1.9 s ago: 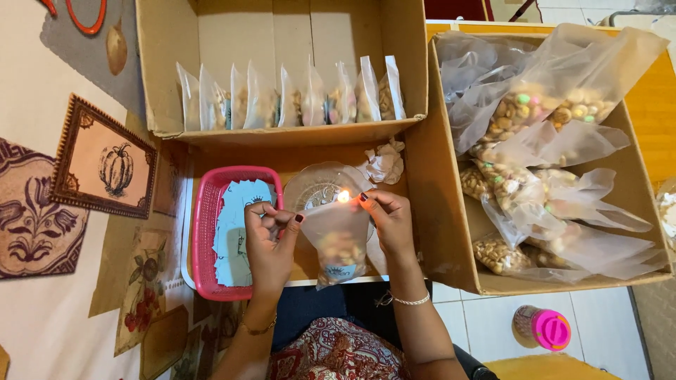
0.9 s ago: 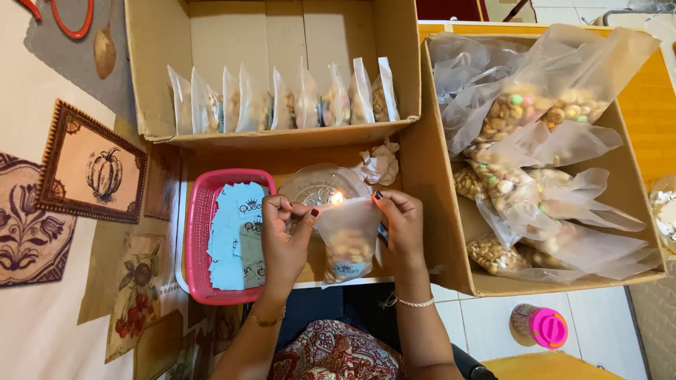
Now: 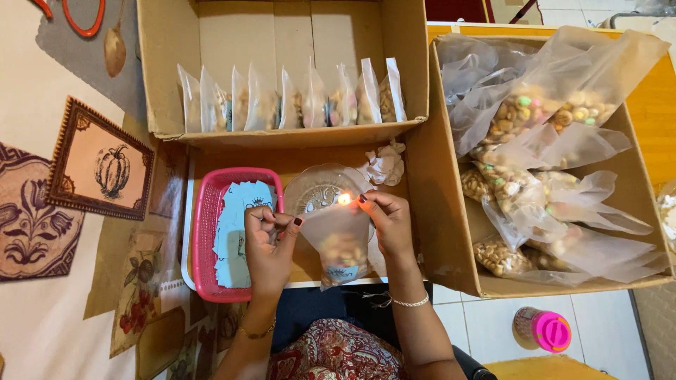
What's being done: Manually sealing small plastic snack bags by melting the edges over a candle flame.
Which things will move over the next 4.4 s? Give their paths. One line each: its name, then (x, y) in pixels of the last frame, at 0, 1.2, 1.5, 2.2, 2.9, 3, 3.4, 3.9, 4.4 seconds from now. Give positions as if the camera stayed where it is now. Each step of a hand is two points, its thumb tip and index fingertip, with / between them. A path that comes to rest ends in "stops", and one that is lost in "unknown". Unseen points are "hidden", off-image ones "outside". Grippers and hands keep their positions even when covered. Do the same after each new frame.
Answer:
small clear plastic snack bag: (339, 244) (361, 239) (358, 246) (343, 263) (345, 266) (349, 265) (350, 267) (347, 271) (354, 257)
left hand: (296, 221)/(275, 221) (330, 210)/(310, 209) (324, 229)/(322, 214) (327, 247)/(330, 245) (324, 251)/(328, 251) (323, 251)/(327, 251) (330, 251)/(330, 252) (332, 253)/(333, 254) (322, 245)/(323, 246)
right hand: (357, 199)/(353, 205) (394, 197)/(390, 203) (387, 209)/(380, 219) (349, 245)/(347, 238) (354, 241)/(354, 241) (367, 236)/(369, 236) (361, 249)/(359, 241) (355, 252)/(350, 242) (389, 235)/(387, 220)

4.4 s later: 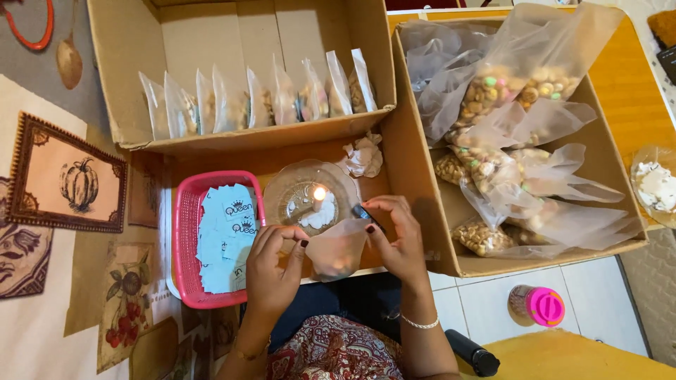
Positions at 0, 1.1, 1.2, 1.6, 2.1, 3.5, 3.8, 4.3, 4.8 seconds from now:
small clear plastic snack bag: (336, 249) (350, 238) (350, 238) (336, 238) (341, 234) (338, 234) (341, 234) (347, 236) (355, 239)
left hand: (302, 240)/(305, 241) (319, 231)/(317, 223) (318, 226)/(320, 226) (305, 214)/(307, 218) (313, 201)/(316, 205) (308, 200)/(311, 203) (315, 200)/(318, 204) (324, 203)/(326, 209) (306, 230)/(305, 225)
right hand: (368, 224)/(366, 210) (378, 205)/(375, 211) (378, 205)/(375, 211) (372, 204)/(370, 209) (382, 201)/(382, 204) (376, 201)/(376, 204) (381, 202)/(381, 206) (391, 207)/(391, 212) (391, 210)/(385, 217)

